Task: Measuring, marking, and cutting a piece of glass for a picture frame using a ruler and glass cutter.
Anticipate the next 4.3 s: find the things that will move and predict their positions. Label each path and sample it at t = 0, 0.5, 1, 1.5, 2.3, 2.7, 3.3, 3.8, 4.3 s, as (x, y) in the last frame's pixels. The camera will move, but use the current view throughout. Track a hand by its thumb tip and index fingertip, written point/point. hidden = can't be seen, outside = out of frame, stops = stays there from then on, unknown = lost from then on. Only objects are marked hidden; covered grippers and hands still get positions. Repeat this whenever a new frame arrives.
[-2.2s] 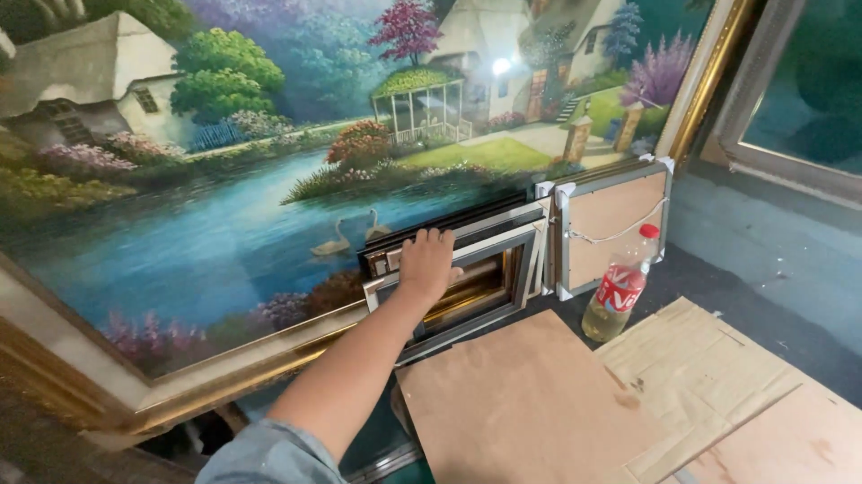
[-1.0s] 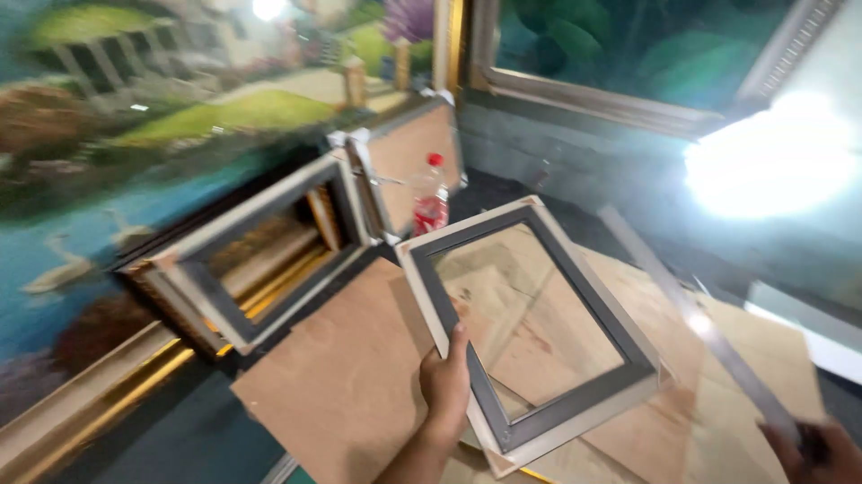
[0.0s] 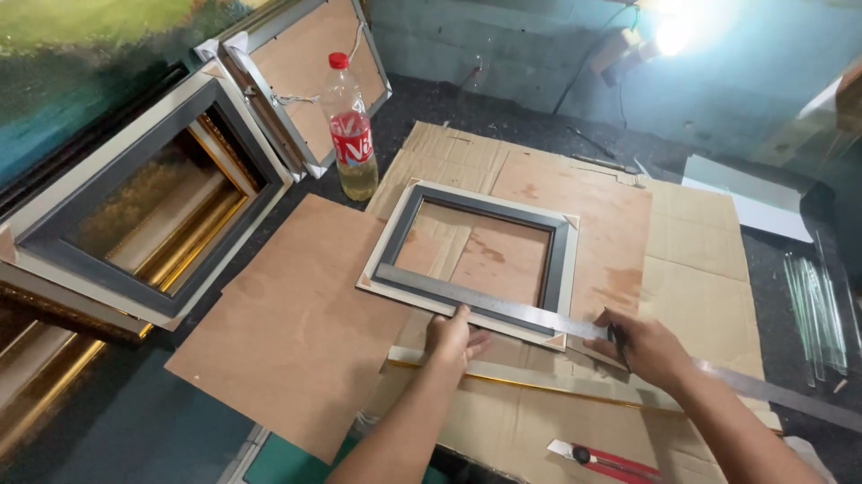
gray picture frame with cream border: (470, 261) (473, 264) (474, 261) (472, 262) (476, 270) (459, 295) stops
long steel ruler: (613, 336) (601, 315) (597, 305) (612, 315) (635, 284) (597, 330) (598, 356) (606, 363) (609, 363)
black pen: (620, 344) (627, 339) (625, 338) (628, 342) (682, 322) (650, 351) (652, 373) (654, 380) (658, 380)
left hand: (463, 306)/(452, 320) (465, 302)/(463, 319) (466, 301)/(462, 317) (465, 301)/(455, 320) (413, 262)/(417, 272) (401, 263)/(397, 280) (402, 267)/(370, 284) stops
right hand: (591, 346)/(597, 325) (596, 335)/(605, 338) (594, 334)/(606, 333) (593, 341)/(600, 327) (641, 315)/(656, 312) (617, 352)/(631, 344) (619, 375)/(633, 371) (621, 383)/(635, 376) (625, 385)/(636, 376)

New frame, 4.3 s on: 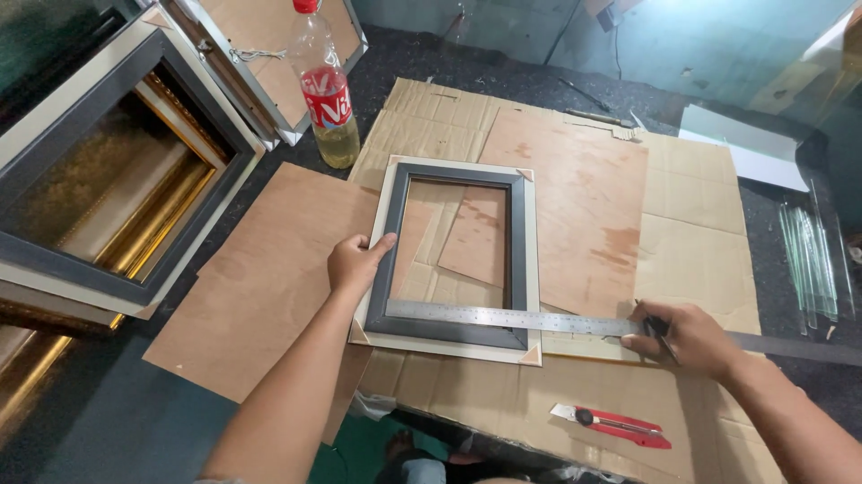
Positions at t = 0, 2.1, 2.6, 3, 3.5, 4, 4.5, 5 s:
gray picture frame with cream border: (451, 255) (173, 190) (150, 196) (142, 207) stops
long steel ruler: (620, 327) (459, 200) (459, 200) (459, 200) (671, 312) (683, 312) (697, 310) (711, 314)
black pen: (659, 336) hidden hidden hidden (692, 338) (681, 326) (699, 315) (655, 284)
left hand: (392, 235)/(360, 256) (100, 122)/(38, 87) (147, 132)/(86, 75) (393, 232)/(377, 219) (463, 257)/(442, 252) (475, 256)/(436, 252) stops

